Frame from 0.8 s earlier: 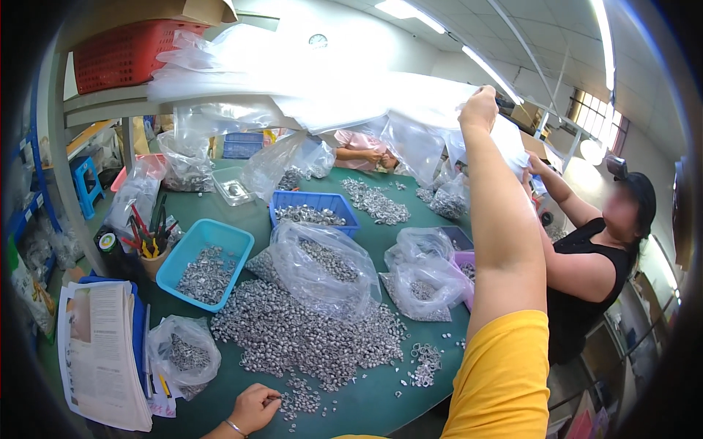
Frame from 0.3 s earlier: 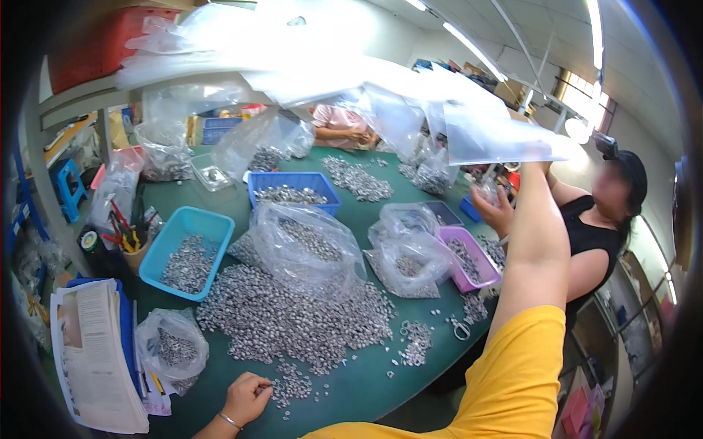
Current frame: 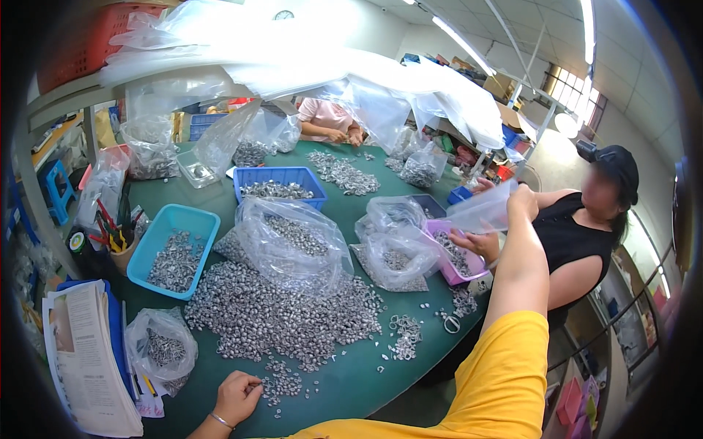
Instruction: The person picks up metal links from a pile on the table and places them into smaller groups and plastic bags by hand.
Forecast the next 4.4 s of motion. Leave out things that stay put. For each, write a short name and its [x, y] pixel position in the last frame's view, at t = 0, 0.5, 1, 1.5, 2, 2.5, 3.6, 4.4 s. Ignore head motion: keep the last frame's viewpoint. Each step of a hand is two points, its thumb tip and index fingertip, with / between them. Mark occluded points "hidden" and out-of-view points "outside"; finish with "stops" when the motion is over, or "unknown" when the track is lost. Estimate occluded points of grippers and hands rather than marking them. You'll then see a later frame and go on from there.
translucent white plastic bag: [475, 115] [469, 116] [361, 68] [334, 41] [317, 25] [354, 28] hidden hidden
left hand: [260, 388]/[258, 385] [261, 389]/[259, 385] [261, 389]/[259, 385] [261, 388]/[260, 383] [263, 388]/[260, 384] [263, 387]/[262, 383] [269, 401]/[269, 394] [268, 381]/[269, 378]
right hand: [518, 193]/[520, 192] [493, 153]/[496, 149] [377, 57]/[376, 53] [360, 34]/[358, 26] [345, 33]/[343, 27] [388, 30]/[396, 26] [303, 403]/[294, 394] [308, 374]/[305, 372]

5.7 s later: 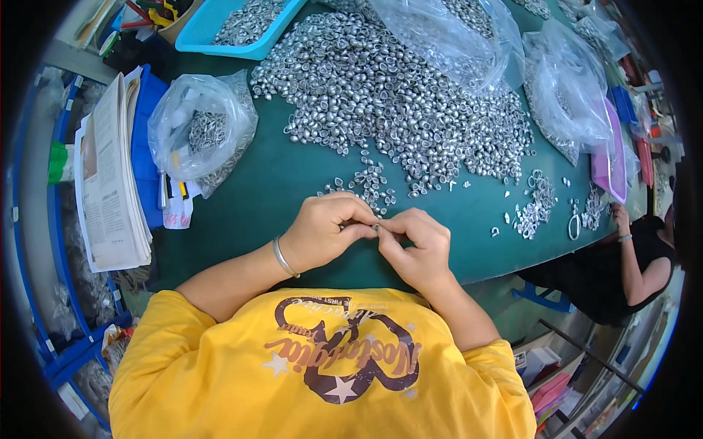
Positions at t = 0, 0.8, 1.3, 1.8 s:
left hand: [369, 230]/[371, 220] [371, 233]/[374, 220] [367, 221]/[369, 211] [362, 211]/[366, 206]
right hand: [383, 228]/[385, 225] [384, 228]/[384, 220] [379, 224]/[381, 214] [368, 226]/[374, 210]

